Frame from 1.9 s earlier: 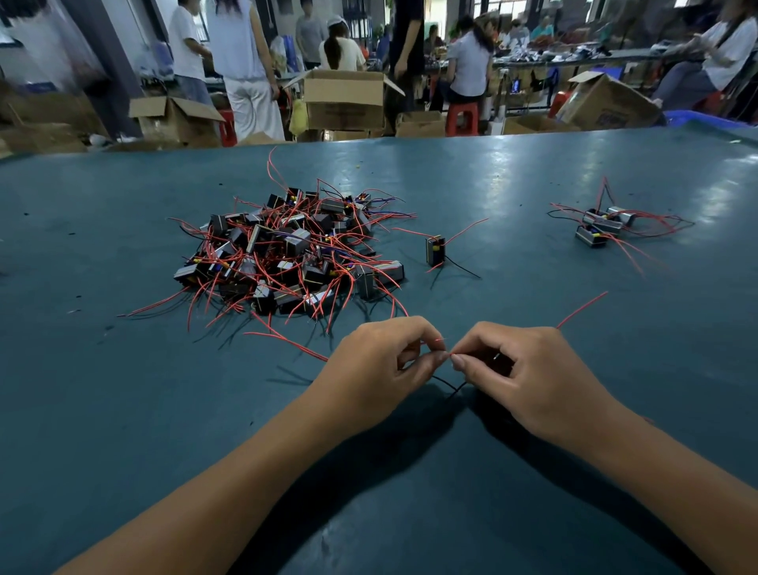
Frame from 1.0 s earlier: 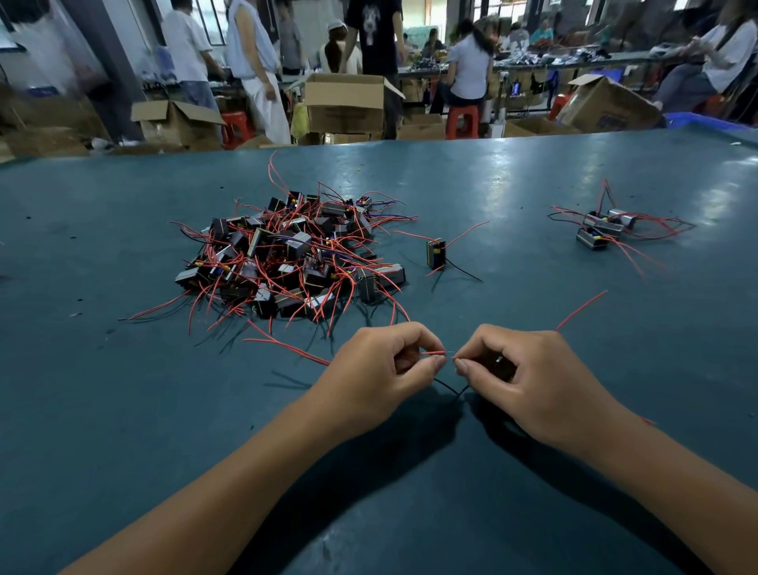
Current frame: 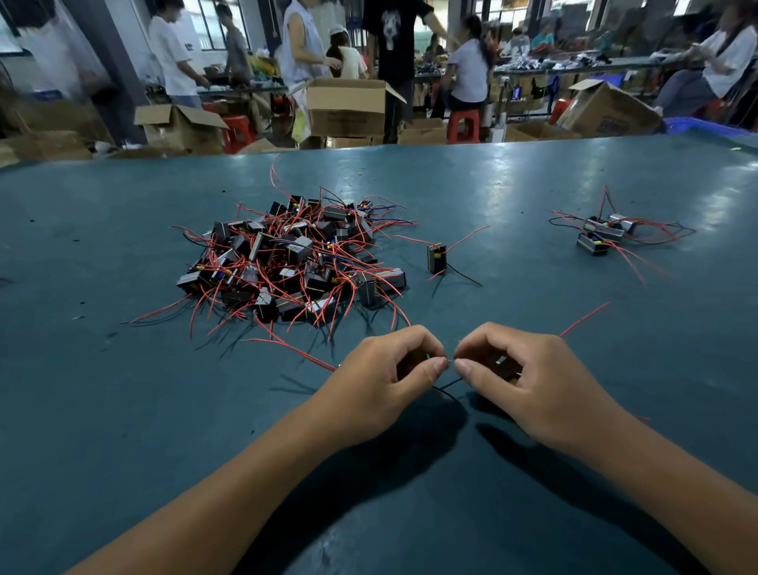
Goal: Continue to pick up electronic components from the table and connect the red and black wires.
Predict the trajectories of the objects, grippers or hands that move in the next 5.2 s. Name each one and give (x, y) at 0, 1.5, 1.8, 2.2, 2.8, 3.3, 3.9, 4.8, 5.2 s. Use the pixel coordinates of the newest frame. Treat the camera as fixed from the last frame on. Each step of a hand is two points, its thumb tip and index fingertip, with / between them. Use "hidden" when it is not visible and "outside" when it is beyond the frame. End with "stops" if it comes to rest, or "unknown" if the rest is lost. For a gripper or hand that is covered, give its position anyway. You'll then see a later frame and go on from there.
black electronic module with red and black wires: (507, 370) (491, 391) (489, 390) (487, 390) (485, 393) (497, 366) (491, 376) (500, 384) (500, 387)
left hand: (445, 360)/(438, 369) (448, 344)/(444, 356) (452, 347)/(443, 354) (460, 353)/(441, 357) (457, 355)/(448, 358) (450, 338)/(445, 341) (443, 353)/(437, 365) (438, 366)/(440, 357) (443, 360)/(436, 368)
right hand: (456, 363)/(461, 367) (459, 347)/(456, 347) (457, 345)/(455, 347) (457, 340)/(455, 349) (457, 342)/(458, 350) (450, 356)/(457, 361) (448, 371)/(456, 378) stops

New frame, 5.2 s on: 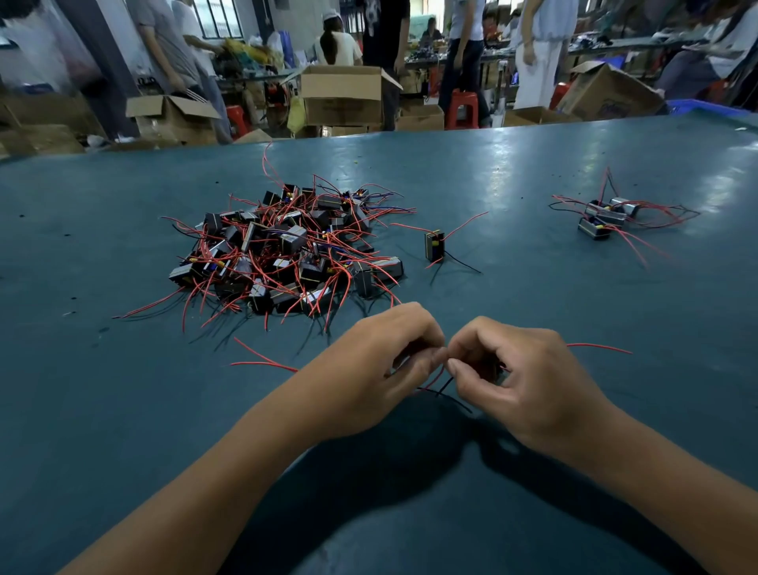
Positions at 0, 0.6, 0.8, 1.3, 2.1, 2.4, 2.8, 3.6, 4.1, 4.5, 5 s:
black electronic module with red and black wires: (500, 375) (501, 369) (498, 372) (499, 374) (498, 370) (499, 372) (499, 373) (510, 351) (512, 354) (490, 364) (487, 358)
left hand: (441, 349)/(433, 357) (437, 359)/(444, 346) (437, 353)/(438, 348) (447, 352)/(434, 363) (436, 351)/(435, 347) (438, 348)/(437, 341) (440, 348)/(434, 348) (447, 345)/(459, 344) (435, 371)/(443, 371) (428, 349)/(425, 359) (434, 338)/(418, 354)
right hand: (447, 363)/(452, 366) (452, 360)/(461, 367) (452, 365)/(458, 368) (452, 364)/(454, 367) (453, 362)/(458, 369) (453, 365)/(458, 372) (453, 365)/(460, 372) (462, 343)/(472, 351) (463, 348)/(476, 359) (475, 327)/(471, 344) (465, 356)/(459, 341)

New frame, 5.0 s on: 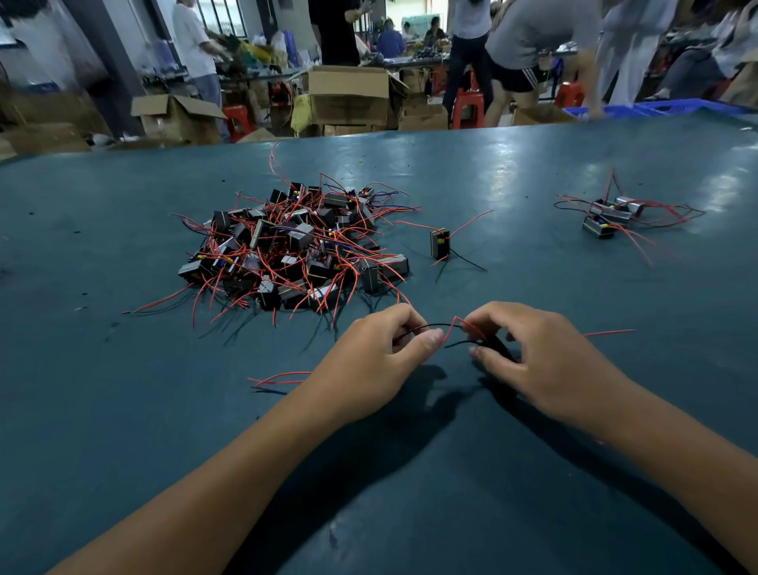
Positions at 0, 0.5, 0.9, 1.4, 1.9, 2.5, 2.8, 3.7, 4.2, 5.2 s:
black electronic module with red and black wires: (493, 352) (499, 391) (501, 401) (511, 410) (492, 391) (497, 392) (495, 395) (496, 396) (490, 386) (484, 377)
left hand: (440, 332)/(425, 349) (436, 342)/(424, 350) (445, 355)/(435, 355) (450, 355)/(440, 357) (471, 401)/(457, 401) (449, 345)/(451, 368) (463, 359)/(438, 336) (441, 331)/(434, 342) (448, 330)/(440, 341) (463, 340)/(455, 349)
right hand: (471, 350)/(465, 336) (462, 355)/(470, 358) (473, 340)/(466, 347) (479, 356)/(487, 362) (476, 343)/(479, 342) (471, 359)/(468, 359) (459, 360)/(455, 360) (469, 334)/(469, 343) (469, 324)/(466, 327) (460, 326)/(462, 337)

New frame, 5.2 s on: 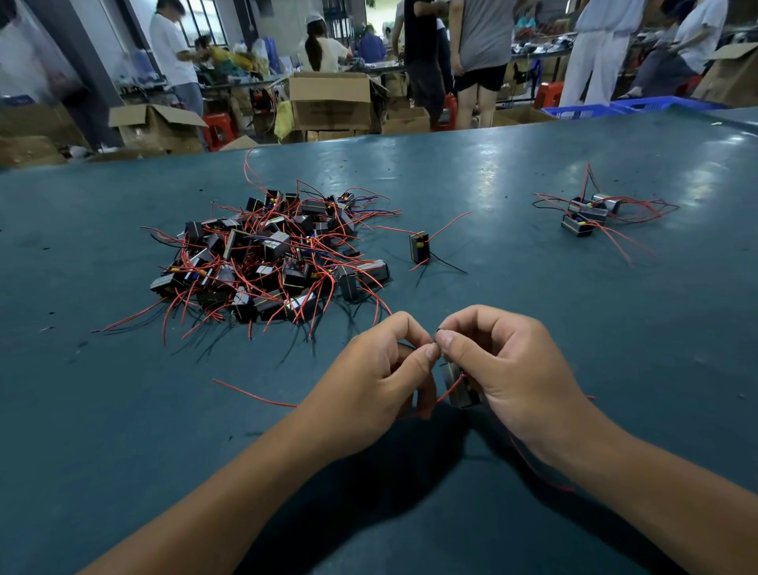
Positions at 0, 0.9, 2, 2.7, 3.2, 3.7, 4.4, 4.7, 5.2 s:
black electronic module with red and black wires: (461, 385) (486, 356) (487, 360) (486, 368) (479, 379) (485, 368) (486, 382) (489, 384) (492, 382)
left hand: (438, 348)/(430, 358) (406, 339)/(418, 336) (413, 346)/(426, 338) (426, 346)/(421, 346) (432, 368)/(419, 381) (420, 354)/(420, 373) (408, 359)/(397, 364) (458, 402)/(439, 381) (425, 386)/(422, 385)
right hand: (435, 333)/(437, 345) (443, 350)/(446, 356) (442, 355)/(448, 363) (441, 363)/(444, 369) (440, 375)/(443, 376) (439, 362)/(445, 369) (447, 346)/(446, 350) (471, 335)/(461, 336) (466, 356)/(473, 359)

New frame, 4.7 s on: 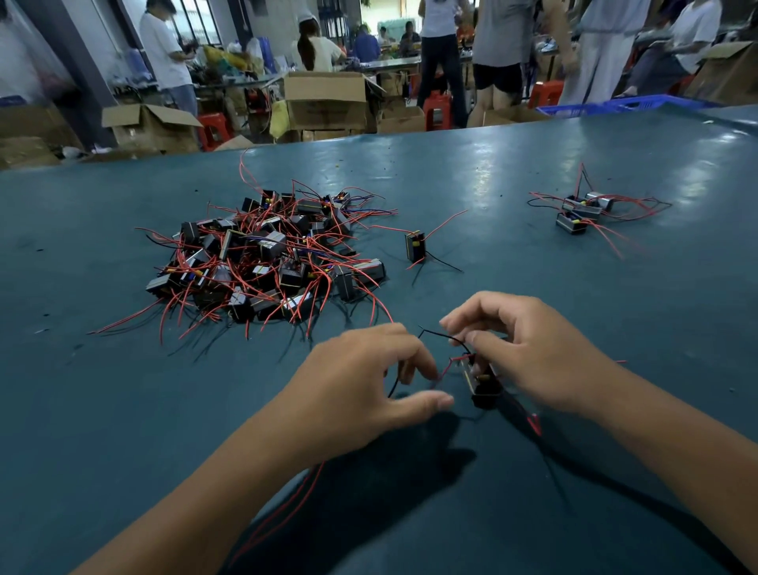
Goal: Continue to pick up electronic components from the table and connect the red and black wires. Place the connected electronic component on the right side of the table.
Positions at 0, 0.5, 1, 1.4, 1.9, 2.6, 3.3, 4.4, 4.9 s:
black electronic module with red and black wires: (351, 409) (351, 402) (352, 395) (348, 382) (367, 352) (387, 349) (408, 351) (551, 220) hidden
black electronic module with red and black wires: (481, 382) (484, 379) (484, 378) (475, 372) (458, 359) (461, 332) (451, 332) (576, 208) hidden
left hand: (449, 399)/(431, 379) (417, 384)/(415, 383) (380, 420)/(367, 366) (371, 361)/(365, 365) (380, 347)/(393, 344) (388, 353)/(409, 344) (412, 352)/(418, 338) (418, 344)/(418, 341) (410, 345)/(414, 344)
right hand: (463, 334)/(452, 335) (457, 354)/(464, 357) (486, 319)/(491, 330) (473, 345)/(482, 357) (442, 383)/(465, 360) (451, 354)/(470, 331) (442, 357)/(449, 329) (554, 231)/(563, 223) (478, 206)/(471, 185)

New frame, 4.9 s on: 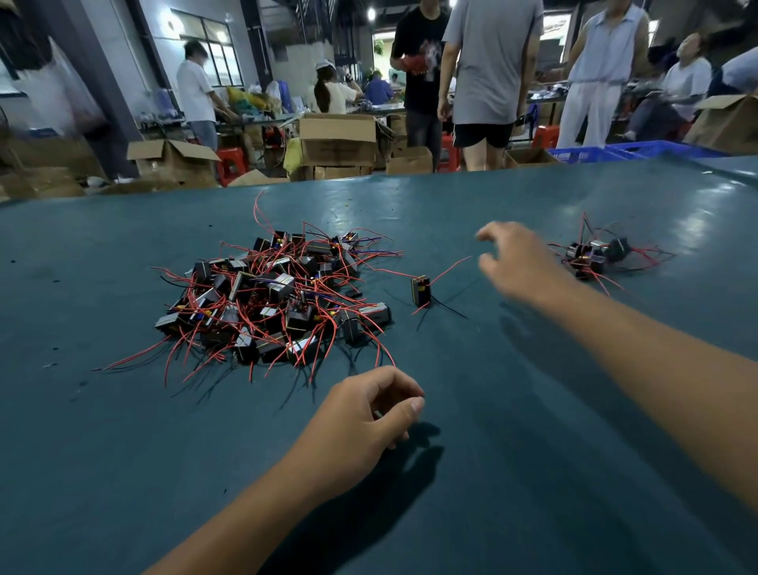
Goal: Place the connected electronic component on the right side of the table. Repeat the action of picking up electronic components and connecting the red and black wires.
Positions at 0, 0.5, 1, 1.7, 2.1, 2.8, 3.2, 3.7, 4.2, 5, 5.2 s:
black electronic module with blue and yellow parts: (420, 290) (418, 287) (433, 393) (443, 373) (437, 384) (445, 386) (449, 397) (449, 403) (447, 412) (456, 403) (454, 405)
left hand: (418, 400)/(422, 400) (399, 385)/(401, 389) (418, 389)/(416, 389) (428, 424)/(401, 418) (402, 370)/(391, 408) (407, 369)/(399, 405) (386, 346)/(397, 399) (286, 324)/(295, 329) (306, 322)/(313, 324) (391, 317)/(392, 310) (390, 311)/(387, 298)
right hand: (486, 255)/(480, 234) (418, 275)/(431, 279) (439, 372)/(446, 386) (449, 360)/(462, 369) (446, 370)/(455, 378) (452, 372)/(455, 383) (450, 390)/(454, 401) (447, 399)/(446, 412) (442, 413)/(447, 416) (443, 401)/(455, 409) (441, 397)/(455, 421)

